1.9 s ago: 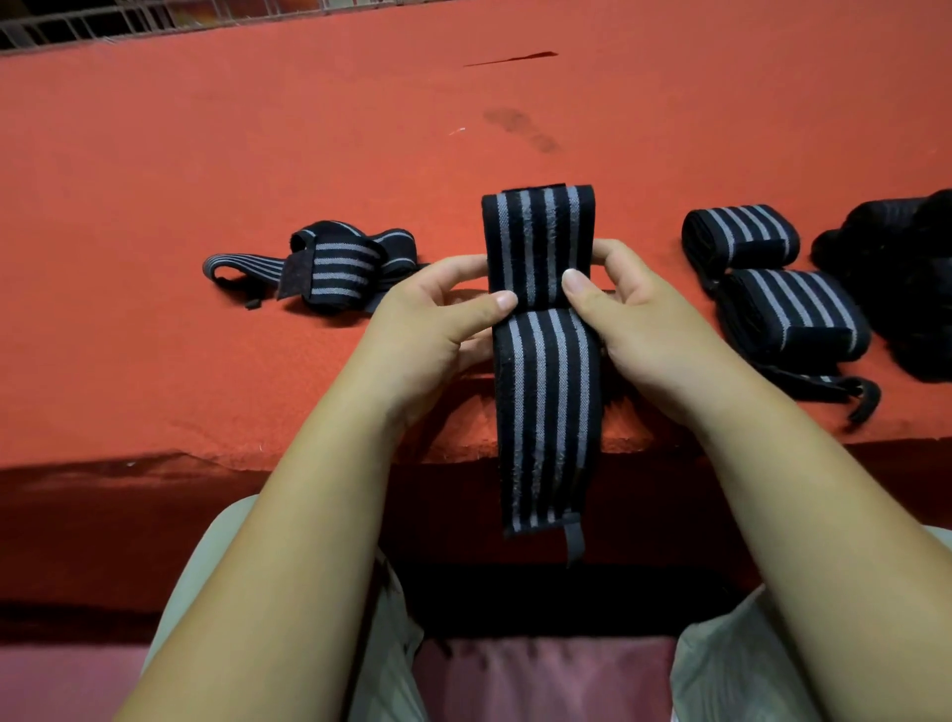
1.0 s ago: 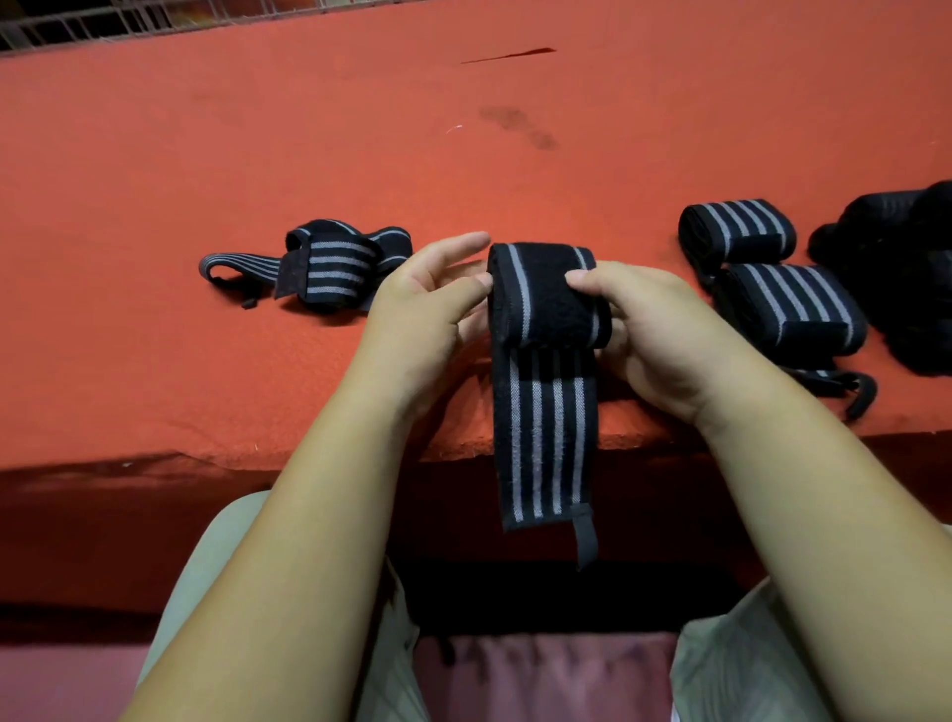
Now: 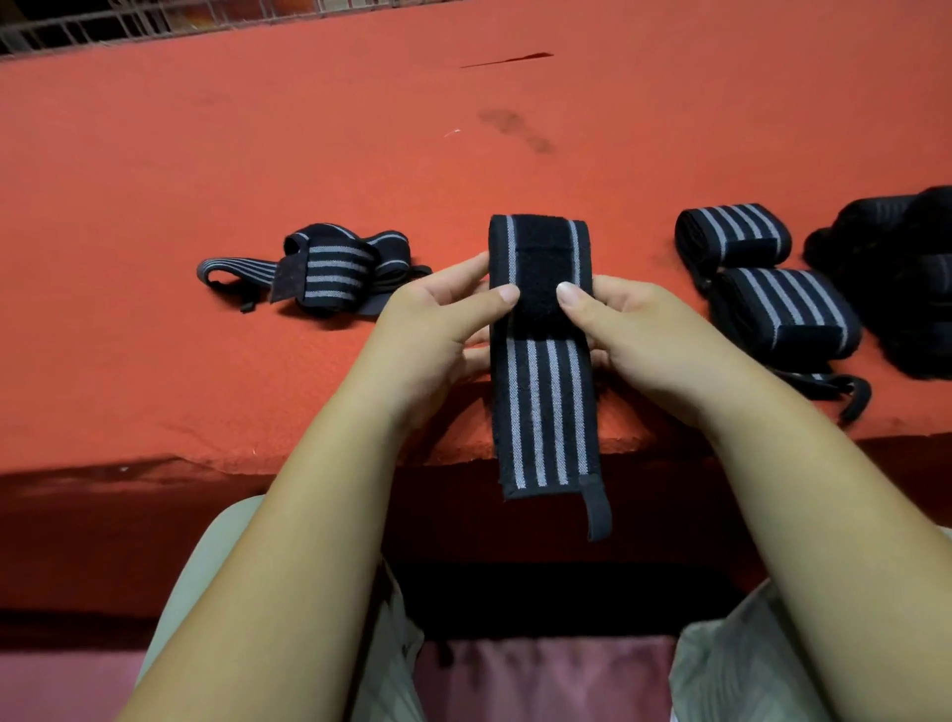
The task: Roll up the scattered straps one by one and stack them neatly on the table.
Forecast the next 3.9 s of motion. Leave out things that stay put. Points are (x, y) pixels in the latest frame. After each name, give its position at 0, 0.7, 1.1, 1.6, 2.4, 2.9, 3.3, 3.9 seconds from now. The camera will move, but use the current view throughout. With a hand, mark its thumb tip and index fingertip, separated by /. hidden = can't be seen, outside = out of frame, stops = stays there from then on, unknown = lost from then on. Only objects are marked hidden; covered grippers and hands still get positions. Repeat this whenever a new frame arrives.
black strap with grey stripes: (541, 320) (535, 305) (553, 302) (544, 276) (615, 224) (625, 235) (617, 230) (617, 230)
left hand: (514, 298)/(526, 264) (513, 316)/(497, 279) (495, 318)/(501, 277) (520, 286)/(529, 272) (587, 247)/(565, 242) (605, 237)/(570, 242) (542, 271)/(544, 274) (353, 302)/(344, 285)
right hand: (561, 287)/(536, 301) (554, 304)/(543, 250) (605, 221)/(554, 262) (585, 284)/(577, 259) (647, 233)/(661, 217) (650, 266)/(648, 247) (637, 275)/(644, 257) (488, 292)/(483, 280)

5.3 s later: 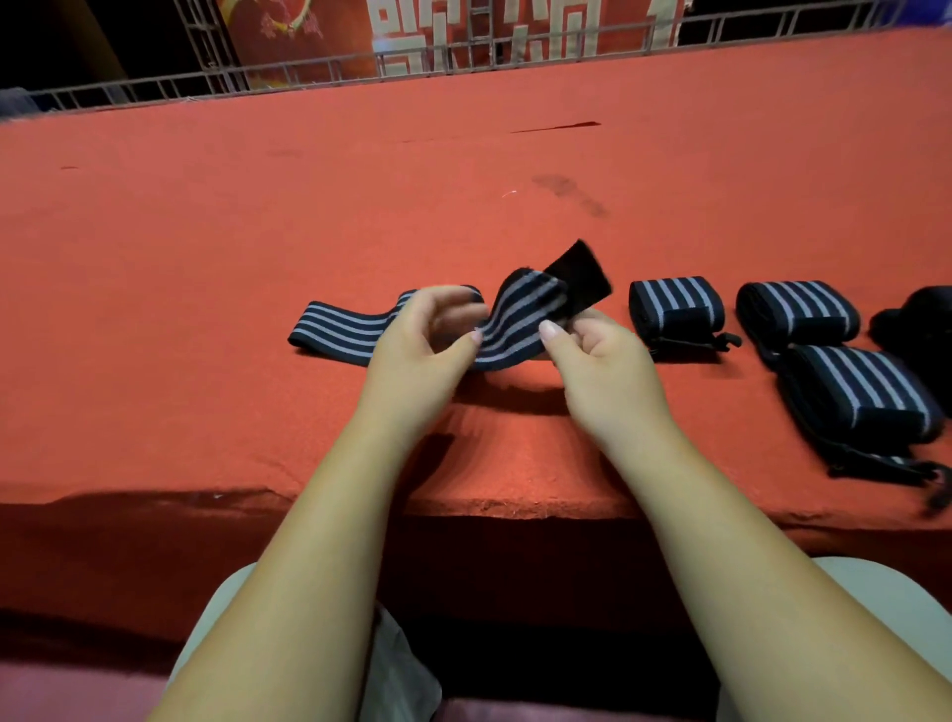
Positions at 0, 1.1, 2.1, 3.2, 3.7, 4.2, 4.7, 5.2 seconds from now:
black strap with grey stripes: (506, 325) (563, 434) (575, 435) (614, 489) (593, 406) (585, 416) (594, 444) (594, 444)
black strap with grey stripes: (455, 293) (455, 293) (455, 293) (455, 293) (455, 293) (455, 293) (455, 293) (469, 318)
left hand: (469, 344)/(467, 302) (578, 396)/(574, 408) (547, 335)/(566, 315) (518, 239)/(532, 238) (538, 250)/(545, 245) (540, 285)/(549, 280) (475, 323)/(501, 295) (458, 317)/(453, 316)
right hand: (550, 328)/(531, 331) (647, 321)/(630, 329) (599, 331)/(589, 338) (598, 403)/(581, 411) (605, 364)/(604, 368) (603, 345)/(610, 332) (609, 344)/(602, 328) (578, 333)/(567, 326)

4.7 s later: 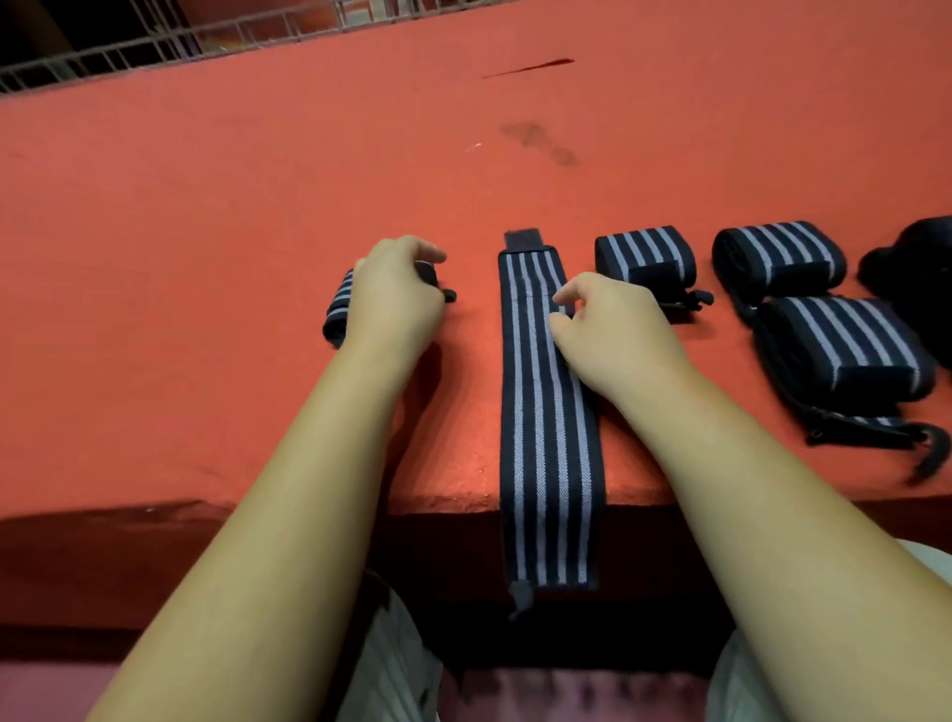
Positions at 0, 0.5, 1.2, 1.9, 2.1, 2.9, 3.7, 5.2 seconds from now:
black strap with grey stripes: (344, 305) (408, 291) (424, 258) (468, 250) (478, 265) (503, 300) (546, 399) (545, 381)
left hand: (417, 296)/(446, 261) (403, 290)/(399, 289) (386, 253)/(406, 252) (414, 297)/(394, 282) (406, 304)/(437, 296) (448, 272)/(433, 335) (484, 226)/(480, 221) (509, 231)/(515, 226)
right hand: (565, 308)/(558, 290) (526, 300)/(513, 292) (469, 279)/(472, 281) (527, 218)/(523, 244) (545, 236)/(547, 266) (520, 342)/(556, 224) (580, 437)/(588, 471) (578, 314)/(578, 322)

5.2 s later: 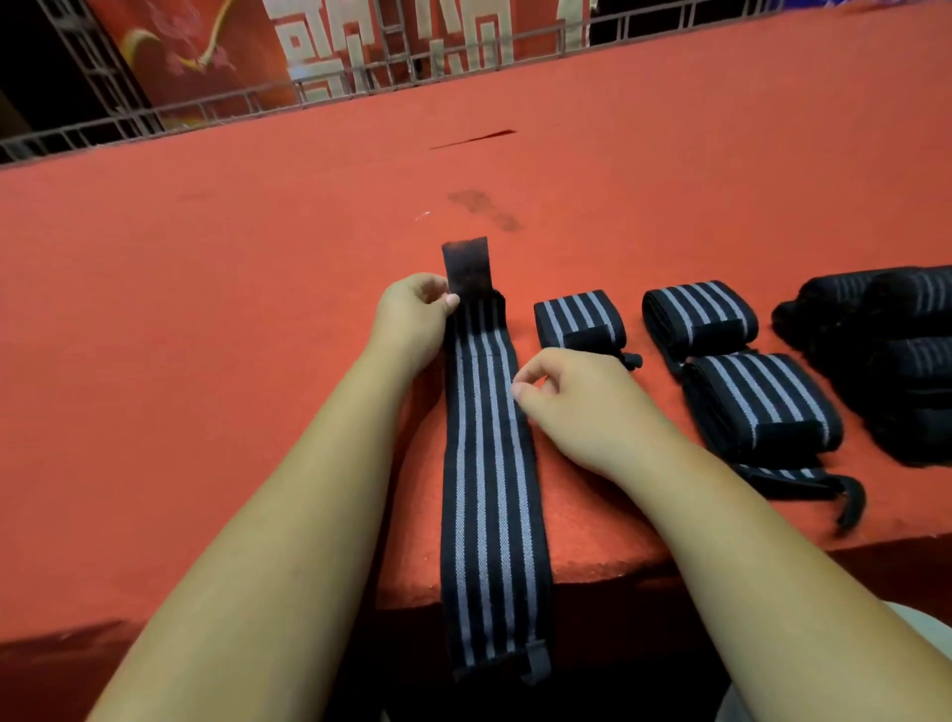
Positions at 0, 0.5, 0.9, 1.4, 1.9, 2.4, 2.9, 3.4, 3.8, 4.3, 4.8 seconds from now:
black strap with grey stripes: (491, 462) (462, 433) (428, 481) (476, 481) (503, 514) (507, 513) (506, 507) (494, 467) (497, 455) (486, 451) (489, 471)
black strap with grey stripes: (489, 454) (461, 423) (429, 463) (476, 478) (502, 511) (506, 515) (506, 516) (496, 483) (500, 471) (488, 466) (491, 487)
left hand: (451, 302)/(456, 298) (411, 265)/(422, 240) (285, 262)/(342, 252) (408, 362)/(413, 307) (447, 377)/(457, 350) (444, 425)/(458, 395) (445, 395)/(460, 390) (450, 387)/(441, 354) (461, 411)/(458, 391) (437, 397)/(431, 377) (436, 424)/(446, 400)
right hand: (517, 385)/(518, 392) (520, 269)/(483, 286) (461, 245)/(445, 298) (495, 350)/(477, 366) (517, 361)/(491, 342) (528, 399)/(495, 398) (494, 413)/(516, 381) (491, 412)/(491, 422) (495, 381)/(495, 392) (506, 397)/(493, 411) (490, 414)/(472, 412)

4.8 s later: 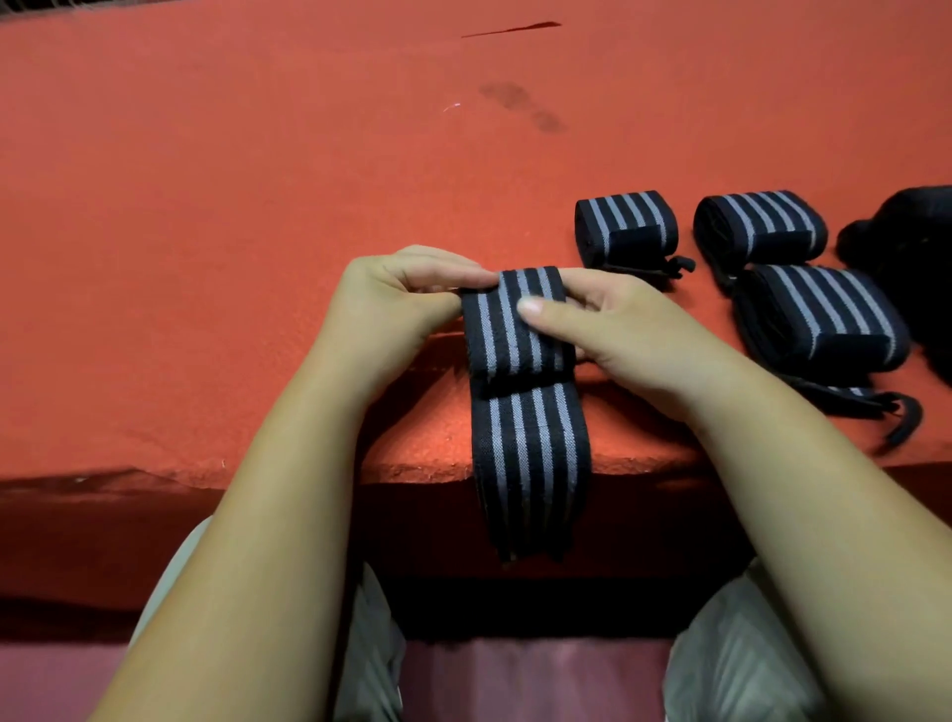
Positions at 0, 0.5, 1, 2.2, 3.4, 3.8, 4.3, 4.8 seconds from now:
black strap with grey stripes: (521, 365) (532, 332) (538, 309) (528, 320) (510, 320) (520, 314) (518, 281) (524, 281)
black strap with grey stripes: (522, 380) (533, 347) (538, 324) (529, 335) (513, 332) (522, 326) (520, 294) (524, 291)
left hand: (469, 311)/(483, 286) (505, 304)/(513, 296) (497, 280)/(504, 238) (491, 296)/(484, 259) (487, 290)/(496, 265) (494, 275)/(518, 238) (489, 305)/(483, 251) (482, 297)/(486, 253)
right hand: (531, 301)/(510, 301) (541, 284)/(535, 243) (543, 252)/(544, 304) (563, 264)/(530, 247) (543, 281)/(510, 273) (550, 289)/(516, 285) (543, 266)/(529, 237) (576, 250)/(537, 237)

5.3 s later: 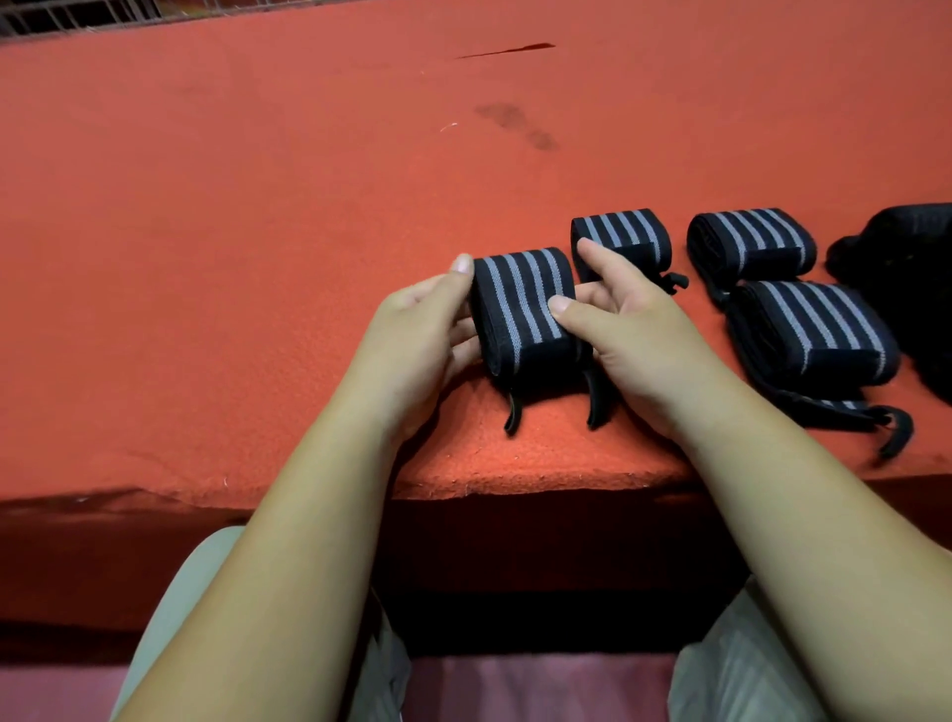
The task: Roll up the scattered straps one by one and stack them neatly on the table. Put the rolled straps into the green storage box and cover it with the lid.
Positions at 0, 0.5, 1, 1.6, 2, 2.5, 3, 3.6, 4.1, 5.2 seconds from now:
black strap with grey stripes: (623, 241) (623, 241) (623, 241) (623, 241) (623, 241) (623, 241) (623, 241) (598, 248) (649, 95) outside
black strap with grey stripes: (525, 314) (524, 306) (524, 309) (519, 301) (520, 306) (521, 310) (517, 309) (516, 306) (519, 161) outside
black strap with grey stripes: (525, 314) (524, 306) (524, 309) (519, 301) (520, 306) (521, 310) (517, 309) (516, 306) (519, 161) outside
left hand: (471, 269)/(501, 281) (511, 322)/(502, 298) (513, 327)/(496, 308) (501, 311)/(491, 289) (506, 337)/(485, 287) (520, 339)/(487, 310) (517, 332)/(492, 307) (511, 325)/(493, 304) (518, 172)/(523, 170) outside
right hand: (551, 303)/(586, 242) (549, 301)/(563, 249) (550, 309)/(559, 267) (546, 298)/(554, 267) (552, 313)/(562, 271) (550, 315)/(558, 294) (628, 226)/(613, 238) (591, 260)/(624, 274) (647, 107)/(655, 131) outside

